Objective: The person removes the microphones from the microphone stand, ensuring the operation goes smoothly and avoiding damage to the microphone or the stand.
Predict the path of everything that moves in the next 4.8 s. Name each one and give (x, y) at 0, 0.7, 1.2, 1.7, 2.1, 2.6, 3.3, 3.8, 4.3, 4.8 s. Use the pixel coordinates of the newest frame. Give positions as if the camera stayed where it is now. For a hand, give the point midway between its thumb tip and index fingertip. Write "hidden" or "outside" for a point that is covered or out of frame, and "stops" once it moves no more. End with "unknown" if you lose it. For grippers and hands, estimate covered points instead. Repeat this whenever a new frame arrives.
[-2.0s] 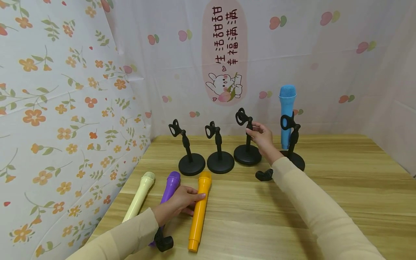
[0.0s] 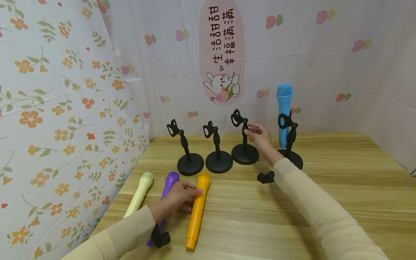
left hand: (201, 191) (205, 172) (219, 160) (236, 148) (249, 140) (263, 130) (277, 117) (286, 108) stops
right hand: (249, 127) (256, 132) (262, 137) (271, 143) (280, 146) (293, 145) (299, 140) (298, 138) (294, 136) (293, 136)

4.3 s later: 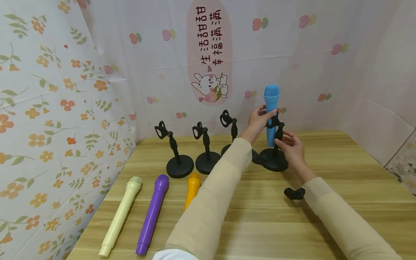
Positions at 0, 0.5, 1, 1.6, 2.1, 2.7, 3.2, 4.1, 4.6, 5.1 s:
blue microphone: (271, 116) (271, 116) (270, 116) (271, 116) (270, 117) (267, 123) (264, 130) (262, 140) (261, 143) (261, 143)
black microphone stand: (278, 142) (277, 142) (277, 142) (278, 142) (279, 144) (276, 151) (274, 156) (273, 166) (272, 169) (272, 170)
left hand: (275, 107) (275, 107) (276, 107) (275, 107) (275, 108) (270, 115) (267, 122) (266, 132) (265, 135) (266, 136)
right hand: (281, 135) (280, 135) (280, 135) (281, 135) (282, 137) (279, 144) (277, 151) (276, 161) (276, 164) (275, 165)

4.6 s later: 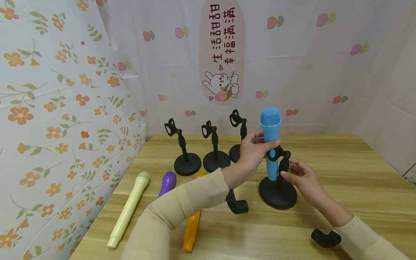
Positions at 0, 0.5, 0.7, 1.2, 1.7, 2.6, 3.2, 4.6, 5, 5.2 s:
blue microphone: (272, 144) (271, 145) (272, 145) (272, 146) (271, 146) (270, 143) (268, 141) (255, 138) (254, 144) (252, 146)
left hand: (276, 137) (277, 138) (277, 139) (277, 139) (276, 138) (274, 136) (272, 133) (257, 129) (255, 135) (253, 137)

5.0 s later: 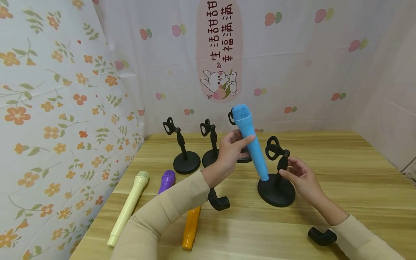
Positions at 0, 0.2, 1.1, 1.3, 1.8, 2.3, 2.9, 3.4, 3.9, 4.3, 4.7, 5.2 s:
blue microphone: (252, 142) (251, 145) (249, 153) (248, 155) (246, 164) (242, 176) (240, 191) (239, 201) (238, 207) (238, 209) stops
black microphone stand: (281, 170) (281, 170) (281, 169) (281, 169) (280, 169) (281, 163) (283, 151) (284, 142) (283, 136) (283, 134) stops
left hand: (254, 133) (252, 135) (251, 145) (250, 146) (248, 153) (244, 164) (243, 177) (243, 186) (243, 193) (242, 195) stops
right hand: (284, 167) (284, 167) (285, 166) (285, 166) (285, 165) (286, 159) (287, 146) (289, 136) (287, 128) (286, 125) stops

